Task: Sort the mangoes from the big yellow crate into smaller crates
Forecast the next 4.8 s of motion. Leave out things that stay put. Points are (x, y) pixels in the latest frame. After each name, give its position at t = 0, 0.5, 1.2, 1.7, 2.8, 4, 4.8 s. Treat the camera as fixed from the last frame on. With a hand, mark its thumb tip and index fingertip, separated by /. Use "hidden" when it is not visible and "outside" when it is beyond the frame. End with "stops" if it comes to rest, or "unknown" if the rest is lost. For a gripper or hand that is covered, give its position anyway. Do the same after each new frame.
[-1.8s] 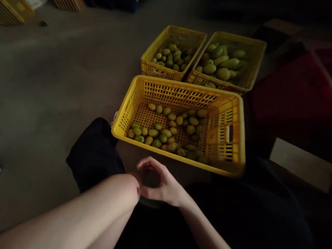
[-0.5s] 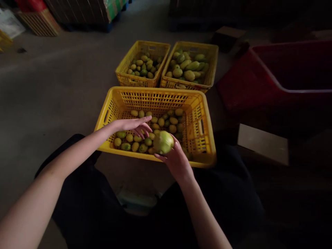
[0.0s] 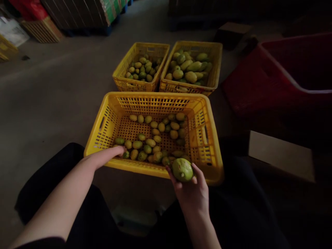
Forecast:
green mango: (182, 169) (178, 172) (156, 161) (147, 161) (141, 159) (141, 160) (138, 151)
large green mango: hidden hidden (112, 141) (127, 149) (122, 154) (125, 157) (127, 162)
right hand: (191, 162)/(187, 162) (186, 163)/(182, 165) (158, 148)/(154, 152) (150, 157)/(147, 150) (133, 170)/(143, 147) (145, 155)/(137, 152) (118, 174)/(127, 153)

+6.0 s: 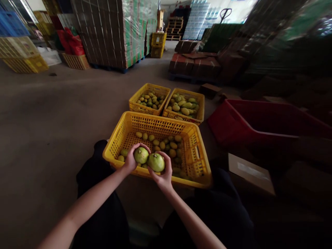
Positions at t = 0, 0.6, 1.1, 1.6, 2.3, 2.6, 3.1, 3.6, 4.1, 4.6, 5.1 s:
green mango: (141, 155) (141, 153) (139, 151) (140, 153) (136, 151) (133, 152) (133, 150) (139, 150) (137, 148) (142, 147) (141, 149)
large green mango: (156, 163) (159, 164) (165, 160) (163, 162) (161, 162) (162, 160) (165, 158) (164, 161) (161, 161) stops
left hand: (140, 144)/(147, 150) (138, 144)/(142, 146) (136, 145)/(142, 143) (138, 147)/(144, 146) (134, 145)/(141, 146) (131, 146)/(137, 146) (131, 143)/(135, 143) (137, 142)/(141, 143) (135, 142)/(140, 143) (138, 140)/(145, 141) (139, 143)/(145, 141)
right hand: (150, 166)/(159, 154) (161, 155)/(156, 155) (167, 151)/(165, 152) (163, 154)/(160, 155) (159, 157)/(158, 156) (161, 155)/(160, 152) (168, 151)/(166, 149) (165, 152)/(163, 153) (162, 151)/(159, 154) (162, 151)/(158, 151) (160, 152)/(156, 152)

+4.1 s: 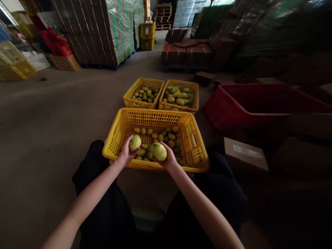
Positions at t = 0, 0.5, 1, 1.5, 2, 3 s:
green mango: (135, 142) (139, 141) (139, 142) (134, 152) (137, 156) (137, 145)
large green mango: (159, 151) (159, 151) (158, 153) (160, 157) (152, 161) (163, 149)
left hand: (132, 137)/(137, 137) (135, 135)/(142, 135) (136, 137)/(142, 134) (135, 140)/(141, 149) (139, 144)/(144, 152) (135, 139)/(142, 139)
right hand: (160, 142)/(156, 145) (159, 143)/(155, 143) (157, 143)/(153, 143) (161, 150)/(155, 147) (147, 166)/(152, 159) (165, 143)/(163, 144)

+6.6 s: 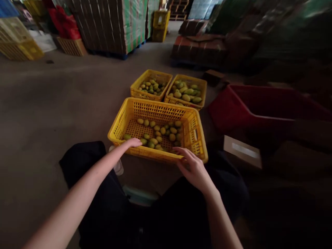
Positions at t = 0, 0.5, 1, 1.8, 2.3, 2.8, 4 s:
large yellow-green mango: hidden hidden hidden hidden hidden (103, 140) (151, 126)
left hand: (140, 144)/(139, 147) (139, 140)/(138, 140) (146, 145)/(144, 140) unknown
right hand: (179, 159)/(173, 149) (168, 149)/(167, 149) (173, 154)/(172, 151) (179, 148)/(180, 147) unknown

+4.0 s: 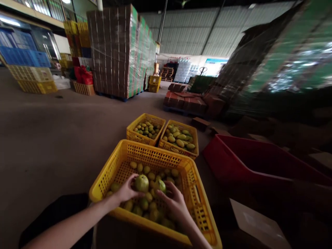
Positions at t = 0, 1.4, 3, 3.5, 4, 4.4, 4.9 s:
large yellow-green mango: (142, 183) (145, 167) (135, 164) (137, 172) (145, 184) (144, 189) (154, 184)
small green mango: (160, 186) (161, 172) (167, 184) (168, 185) (155, 174) (145, 166) (142, 171)
left hand: (145, 196)/(140, 177) (140, 165)/(142, 165) (132, 155)/(142, 159) (136, 162)/(143, 160) (143, 169)/(147, 169) (142, 157)/(147, 160) (143, 159)/(150, 163)
right hand: (157, 190)/(160, 185) (166, 172)/(162, 169) (170, 172)/(165, 176) (170, 174)/(164, 177) (142, 184)/(144, 171) (137, 194)/(144, 173) (144, 191)/(152, 174)

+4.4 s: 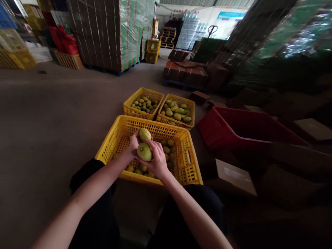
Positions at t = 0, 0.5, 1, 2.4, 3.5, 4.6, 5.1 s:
large yellow-green mango: (145, 152) (154, 148) (156, 145) (159, 143) (155, 145) (157, 142) (159, 148)
small green mango: (145, 135) (142, 139) (142, 141) (139, 137) (141, 138) (138, 137) (140, 141)
left hand: (141, 127)/(147, 129) (142, 128)/(149, 131) (141, 130)/(145, 129) (134, 131)/(138, 130) (139, 131)/(143, 133) (137, 132)/(142, 133) (141, 130)/(143, 135)
right hand: (138, 157)/(144, 140) (144, 154)/(151, 140) (149, 148)/(158, 142) (165, 135)/(160, 137) (159, 138)/(156, 139) (161, 136)/(156, 137) (161, 135)/(157, 139)

